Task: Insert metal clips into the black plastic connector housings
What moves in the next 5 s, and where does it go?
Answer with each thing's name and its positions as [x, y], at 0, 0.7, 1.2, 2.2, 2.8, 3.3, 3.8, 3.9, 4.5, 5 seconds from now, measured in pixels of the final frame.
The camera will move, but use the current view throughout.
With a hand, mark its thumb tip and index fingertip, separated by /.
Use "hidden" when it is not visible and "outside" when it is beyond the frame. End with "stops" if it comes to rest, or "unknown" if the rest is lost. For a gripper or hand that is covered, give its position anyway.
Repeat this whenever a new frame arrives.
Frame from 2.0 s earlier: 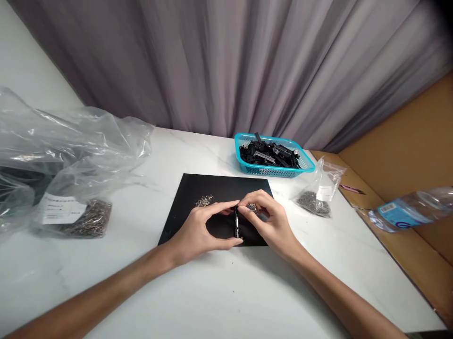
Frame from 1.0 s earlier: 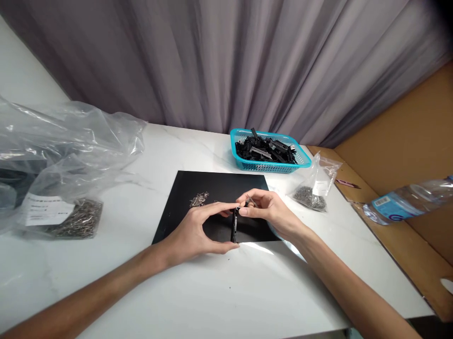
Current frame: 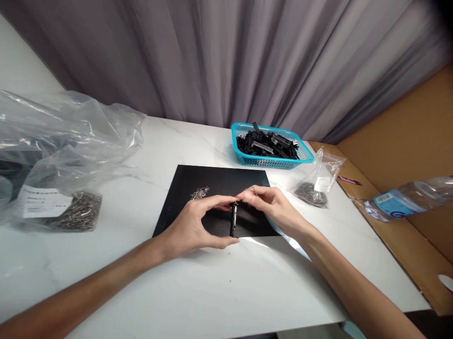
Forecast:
black plastic connector housing: [234, 219] [231, 215] [232, 217] [232, 218] [230, 214] [220, 191] [207, 179] [210, 181] [219, 200] [220, 198]
thin metal pressing tool: [253, 192] [257, 196] [256, 199] [254, 203] [252, 196] [257, 187] [236, 210] [232, 215] [258, 216] hidden
left hand: [238, 242]/[239, 202] [234, 239]/[236, 199] [236, 241]/[237, 201] [237, 239]/[238, 203] [235, 237]/[237, 200] [226, 209]/[223, 177] [215, 196]/[210, 165] [217, 199]/[210, 164] [219, 216]/[226, 180] [224, 216]/[228, 181]
right hand: [245, 196]/[240, 202] [252, 194]/[251, 198] [247, 200]/[245, 204] [242, 204]/[241, 208] [244, 198]/[243, 197] [254, 189]/[249, 198] [218, 211]/[214, 200] [226, 203]/[219, 204] [232, 213]/[223, 209] [235, 211]/[229, 209]

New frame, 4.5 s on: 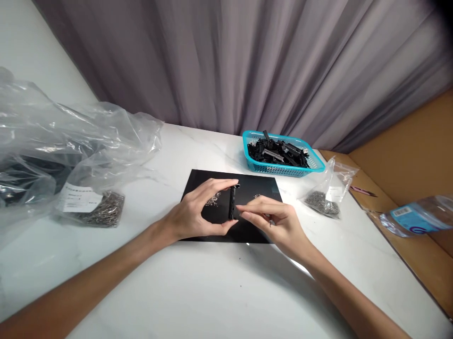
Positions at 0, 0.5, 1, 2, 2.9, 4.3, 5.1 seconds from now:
small metal clip: [239, 212] [243, 213] [240, 214] hidden hidden [245, 214] [244, 219]
left hand: [231, 218]/[241, 184] [236, 219]/[242, 185] [237, 221]/[243, 187] [233, 213]/[236, 183] [233, 213]/[235, 182] [240, 215]/[243, 215] [237, 222]/[247, 188]
right hand: [245, 216]/[236, 212] [248, 214]/[241, 213] [245, 215]/[241, 213] [248, 233]/[237, 227] [255, 219]/[245, 221] [249, 219]/[249, 212] [255, 221]/[246, 221]

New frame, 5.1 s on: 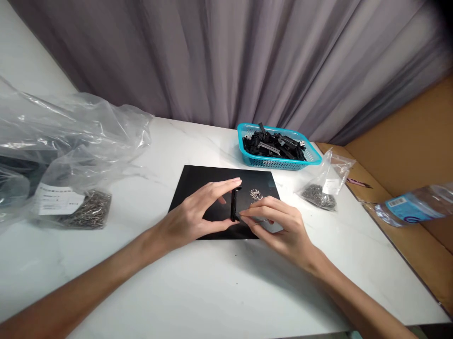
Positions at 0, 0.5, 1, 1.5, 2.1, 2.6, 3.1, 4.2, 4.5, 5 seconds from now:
black plastic connector housing: [234, 204] [235, 210] [238, 217] [235, 220] [239, 220] [237, 222] [228, 211] [227, 213] [227, 213] [226, 203]
thin metal pressing tool: hidden hidden hidden hidden [255, 229] [252, 225] [262, 213] [250, 219] [251, 218] [250, 211]
left hand: [232, 219]/[241, 183] [232, 221]/[250, 195] [235, 227]/[252, 201] [234, 230]/[251, 205] [236, 234]/[250, 200] [233, 234]/[251, 209] [230, 226]/[238, 188] [228, 225]/[235, 194] [229, 225]/[234, 194] [228, 216]/[230, 186]
right hand: [250, 217]/[241, 218] [244, 228]/[238, 228] [243, 229]/[239, 232] [236, 235]/[236, 233] [243, 239]/[243, 241] [233, 235]/[238, 236] [267, 202]/[256, 214] [245, 223]/[235, 229] [247, 222]/[235, 229] [234, 208]/[233, 206]

